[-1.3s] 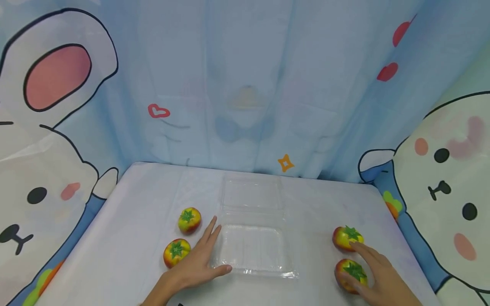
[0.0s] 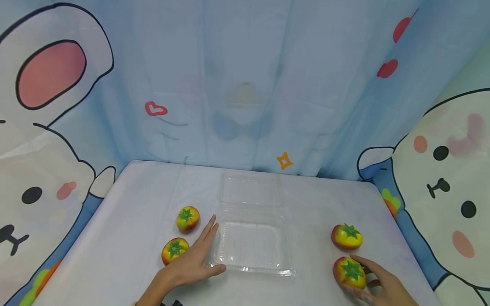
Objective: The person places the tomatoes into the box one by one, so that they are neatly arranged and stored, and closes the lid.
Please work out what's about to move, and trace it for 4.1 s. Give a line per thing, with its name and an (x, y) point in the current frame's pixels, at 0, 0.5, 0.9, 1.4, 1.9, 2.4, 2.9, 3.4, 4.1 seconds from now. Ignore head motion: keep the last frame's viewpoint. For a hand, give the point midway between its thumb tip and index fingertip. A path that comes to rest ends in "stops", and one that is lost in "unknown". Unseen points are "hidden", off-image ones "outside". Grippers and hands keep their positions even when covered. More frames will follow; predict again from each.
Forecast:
yellow-red tomato: (349, 274) (349, 274) (346, 269) (335, 261) (319, 254) (308, 247) (294, 245) (283, 247) (273, 249)
right hand: (356, 268) (356, 267) (354, 262) (342, 255) (326, 248) (317, 242) (305, 239) (295, 243) (285, 245)

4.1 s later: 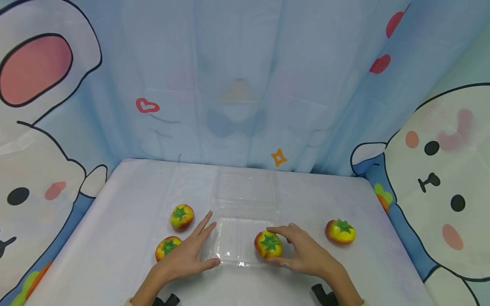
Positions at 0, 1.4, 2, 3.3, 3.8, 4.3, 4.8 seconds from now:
right hand: (280, 242) (279, 244) (282, 239) (351, 223) (351, 226) stops

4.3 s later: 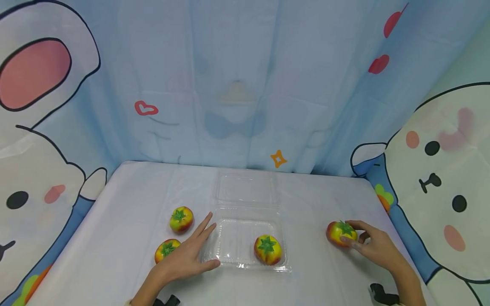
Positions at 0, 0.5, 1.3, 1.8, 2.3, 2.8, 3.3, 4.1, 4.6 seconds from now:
yellow-red tomato: (341, 234) (341, 234) (335, 230) (312, 223) (289, 221) (278, 220) (273, 220) (268, 223) (267, 224)
right hand: (353, 228) (352, 229) (346, 226) (325, 220) (302, 218) (291, 218) (285, 218) (280, 220) (279, 221)

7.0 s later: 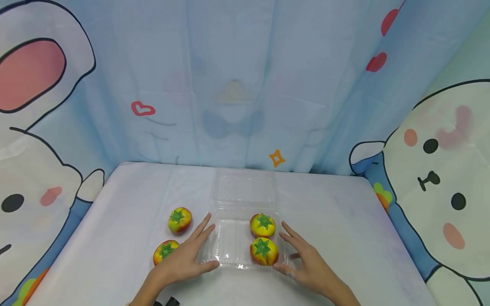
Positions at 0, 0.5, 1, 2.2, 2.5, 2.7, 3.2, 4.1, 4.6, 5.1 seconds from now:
yellow-red tomato: (166, 252) (166, 252) (166, 252) (168, 256) (168, 255) (168, 254) (167, 246) (186, 236) (203, 238) (219, 238)
left hand: (233, 239) (232, 240) (232, 239) (184, 250) (184, 251) (186, 250) (184, 243) (201, 234) (217, 235) (232, 236)

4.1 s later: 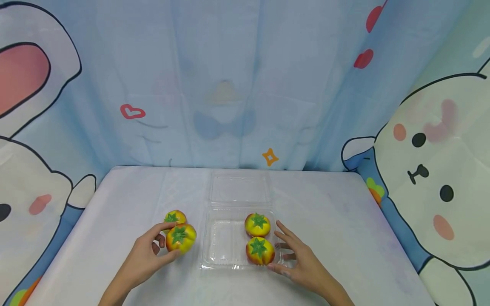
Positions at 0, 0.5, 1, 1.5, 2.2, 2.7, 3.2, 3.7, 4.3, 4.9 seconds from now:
yellow-red tomato: (181, 239) (198, 240) (214, 240) (223, 245) (224, 250) stops
left hand: (196, 236) (212, 236) (227, 237) (236, 242) (237, 246) (236, 245) (237, 244) (233, 235) (191, 219) (187, 220)

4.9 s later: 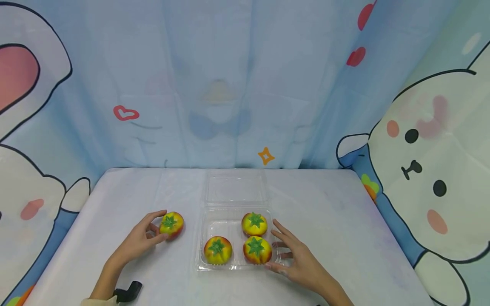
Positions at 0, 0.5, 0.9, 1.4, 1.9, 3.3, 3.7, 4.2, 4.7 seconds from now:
yellow-red tomato: (171, 225) (172, 225) (173, 223) (183, 218) (204, 220) (217, 222) stops
left hand: (184, 221) (185, 221) (186, 218) (196, 215) (215, 216) (231, 219) stops

